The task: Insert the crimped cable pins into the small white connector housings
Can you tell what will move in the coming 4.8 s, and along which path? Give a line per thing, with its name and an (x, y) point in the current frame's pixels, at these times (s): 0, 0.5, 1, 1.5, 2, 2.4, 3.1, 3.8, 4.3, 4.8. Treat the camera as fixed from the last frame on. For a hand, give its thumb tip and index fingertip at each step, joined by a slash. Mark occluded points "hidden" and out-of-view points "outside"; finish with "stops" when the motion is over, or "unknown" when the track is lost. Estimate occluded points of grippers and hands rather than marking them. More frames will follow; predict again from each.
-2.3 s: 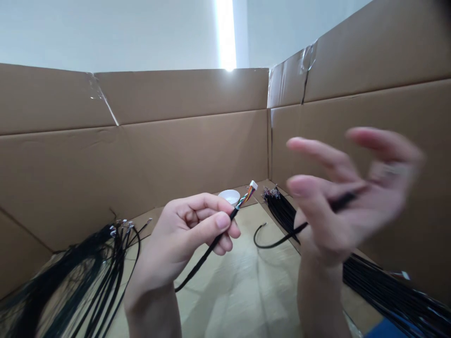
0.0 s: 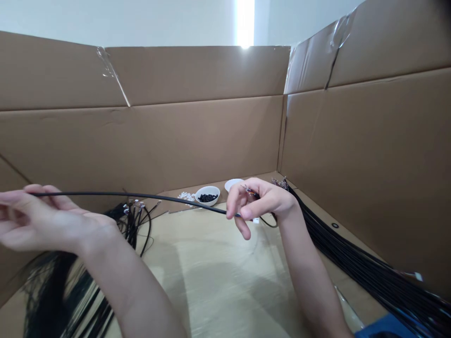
black cable with bare crimped pins: (271, 225) (273, 231) (270, 225) (250, 211) (244, 210) (270, 206) (269, 225) (263, 225) stops
black cable with white connectors: (134, 195) (151, 200) (174, 222) (186, 234) (199, 263) (194, 269) (192, 261) (192, 260) (193, 250) (198, 247)
small white connector housing: hidden hidden hidden hidden hidden (229, 249) (223, 224) (226, 211) (222, 205) (213, 178)
right hand: (240, 217)/(226, 218) (264, 172)/(252, 194) (279, 196)/(247, 185) (280, 235)/(240, 191) (268, 243)/(234, 206) (267, 240)/(239, 206) (284, 170)/(241, 179) (239, 188)/(238, 179) (244, 180)/(236, 180) (244, 184)/(235, 187)

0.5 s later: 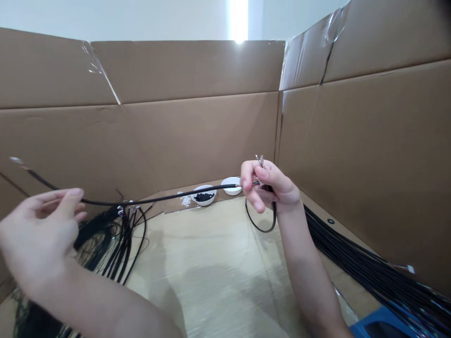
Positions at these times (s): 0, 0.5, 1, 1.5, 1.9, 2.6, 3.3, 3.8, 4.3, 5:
black cable with bare crimped pins: (266, 231) (262, 226) (242, 211) (236, 210) (263, 205) (262, 226) (256, 226) (255, 228) (254, 229) (257, 236)
black cable with white connectors: (137, 202) (167, 223) (176, 236) (190, 266) (186, 272) (184, 264) (183, 263) (183, 253) (189, 250) (190, 246)
small white connector housing: hidden hidden hidden hidden (221, 251) (215, 225) (218, 211) (214, 205) (204, 178) (221, 178)
right hand: (256, 171)/(245, 194) (272, 195)/(239, 184) (273, 236)/(231, 190) (261, 244)/(226, 206) (260, 241)/(230, 206) (276, 168)/(234, 178) (231, 187)/(230, 178) (236, 179)/(228, 179) (236, 183)/(226, 187) (222, 183)/(224, 181)

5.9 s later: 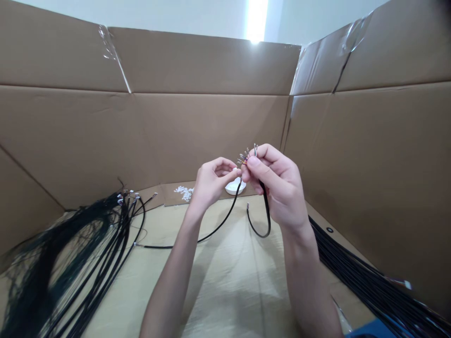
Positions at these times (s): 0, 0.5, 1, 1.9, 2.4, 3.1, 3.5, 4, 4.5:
black cable with bare crimped pins: (268, 225) (263, 230) (255, 234) (249, 233) (251, 232) (253, 236) (254, 236) (258, 236) (253, 233)
small white connector housing: (235, 170) (217, 159) (215, 156) (215, 160) (219, 166) (225, 173) (225, 174) (229, 176) hidden
left hand: (244, 170)/(237, 171) (231, 160)/(222, 157) (231, 160)/(220, 157) (222, 159)/(224, 155) (223, 162)/(224, 164) (229, 168)/(229, 179) (232, 171)/(230, 178) (239, 172)/(229, 184) (237, 163)/(233, 177)
right hand: (247, 155)/(250, 170) (239, 158)/(240, 173) (238, 157)/(236, 176) (231, 167)/(237, 177) (230, 171)/(238, 179) (228, 183)/(238, 185) (230, 185)/(237, 185) (230, 185)/(235, 187) (226, 181)/(236, 181)

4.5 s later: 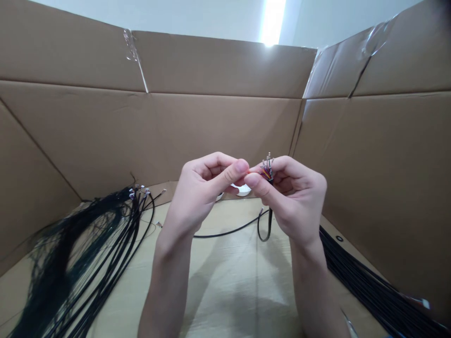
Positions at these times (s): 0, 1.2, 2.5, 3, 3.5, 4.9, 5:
black cable with bare crimped pins: (269, 233) (256, 231) (259, 232) (256, 226) (260, 228) (264, 228) (264, 229)
small white connector housing: hidden (239, 173) (243, 166) (245, 172) (249, 179) (252, 180) (253, 180)
left hand: (255, 163)/(250, 177) (242, 176)/(237, 178) (247, 164)/(232, 153) (246, 169)/(238, 153) (251, 175)/(246, 157) (255, 178)/(249, 158) (255, 178)/(249, 157)
right hand: (243, 180)/(253, 181) (245, 172)/(247, 178) (249, 172)/(256, 181) (256, 175)/(259, 182) (262, 187)/(266, 193) (267, 189)/(270, 196) (267, 189)/(270, 197)

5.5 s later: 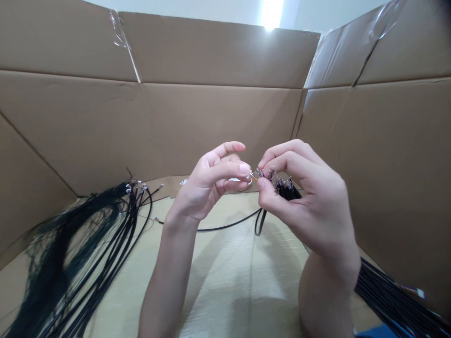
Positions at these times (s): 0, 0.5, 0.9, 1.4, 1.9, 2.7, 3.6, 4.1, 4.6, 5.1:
small white connector housing: (249, 174) (251, 174) (250, 173) (249, 170) (248, 161) (248, 165) (249, 170) (254, 164) (256, 165) (257, 162)
left hand: (254, 170)/(244, 149) (255, 169)/(246, 149) (255, 170)/(244, 148) (254, 167)/(237, 143) (252, 161)/(231, 133) (251, 167)/(234, 135) (255, 169)/(239, 143) (256, 162)/(241, 142) (260, 162)/(241, 143) (254, 146)/(243, 137)
right hand: (265, 182)/(268, 190) (266, 183)/(269, 191) (268, 181)/(270, 189) (262, 176)/(264, 184) (261, 166)/(266, 176) (257, 170)/(264, 180) (258, 176)/(261, 186) (261, 171)/(264, 179) (263, 169)/(266, 178) (266, 167)/(271, 174)

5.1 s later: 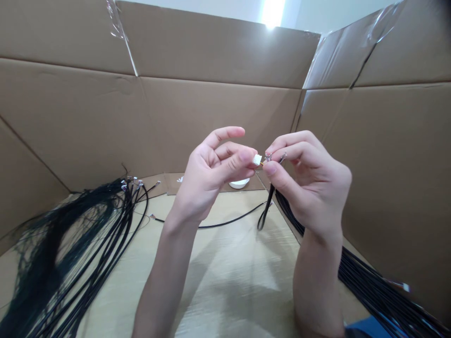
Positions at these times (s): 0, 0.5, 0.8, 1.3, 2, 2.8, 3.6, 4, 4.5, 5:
black cable with bare crimped pins: (266, 214) (315, 218) (319, 215) (321, 228) (322, 229) (314, 219) (287, 223) (276, 215) (266, 208) (280, 226)
black cable with white connectors: (209, 226) (207, 226) (222, 208) (245, 188) (182, 205) (207, 238) (202, 264) stops
small white connector housing: (257, 160) (374, 135) (356, 132) (326, 141) (314, 139) (316, 136) (270, 164) (270, 159) (260, 163) (263, 170)
left hand: (255, 144)/(243, 134) (268, 205)/(263, 204) (275, 181)/(275, 185) (276, 184)/(287, 181) (269, 199)/(288, 204) (262, 191)/(260, 199) (283, 167)/(280, 167) (273, 162)/(270, 160) (265, 162)/(263, 156) (276, 175)/(281, 170)
right hand: (265, 165)/(271, 171) (369, 142)/(382, 148) (361, 135)/(356, 144) (329, 135)/(326, 158) (322, 134)/(321, 157) (322, 133)/(319, 152) (275, 173)/(277, 174) (277, 157)/(273, 169) (278, 167)/(280, 176) (283, 167)/(277, 186)

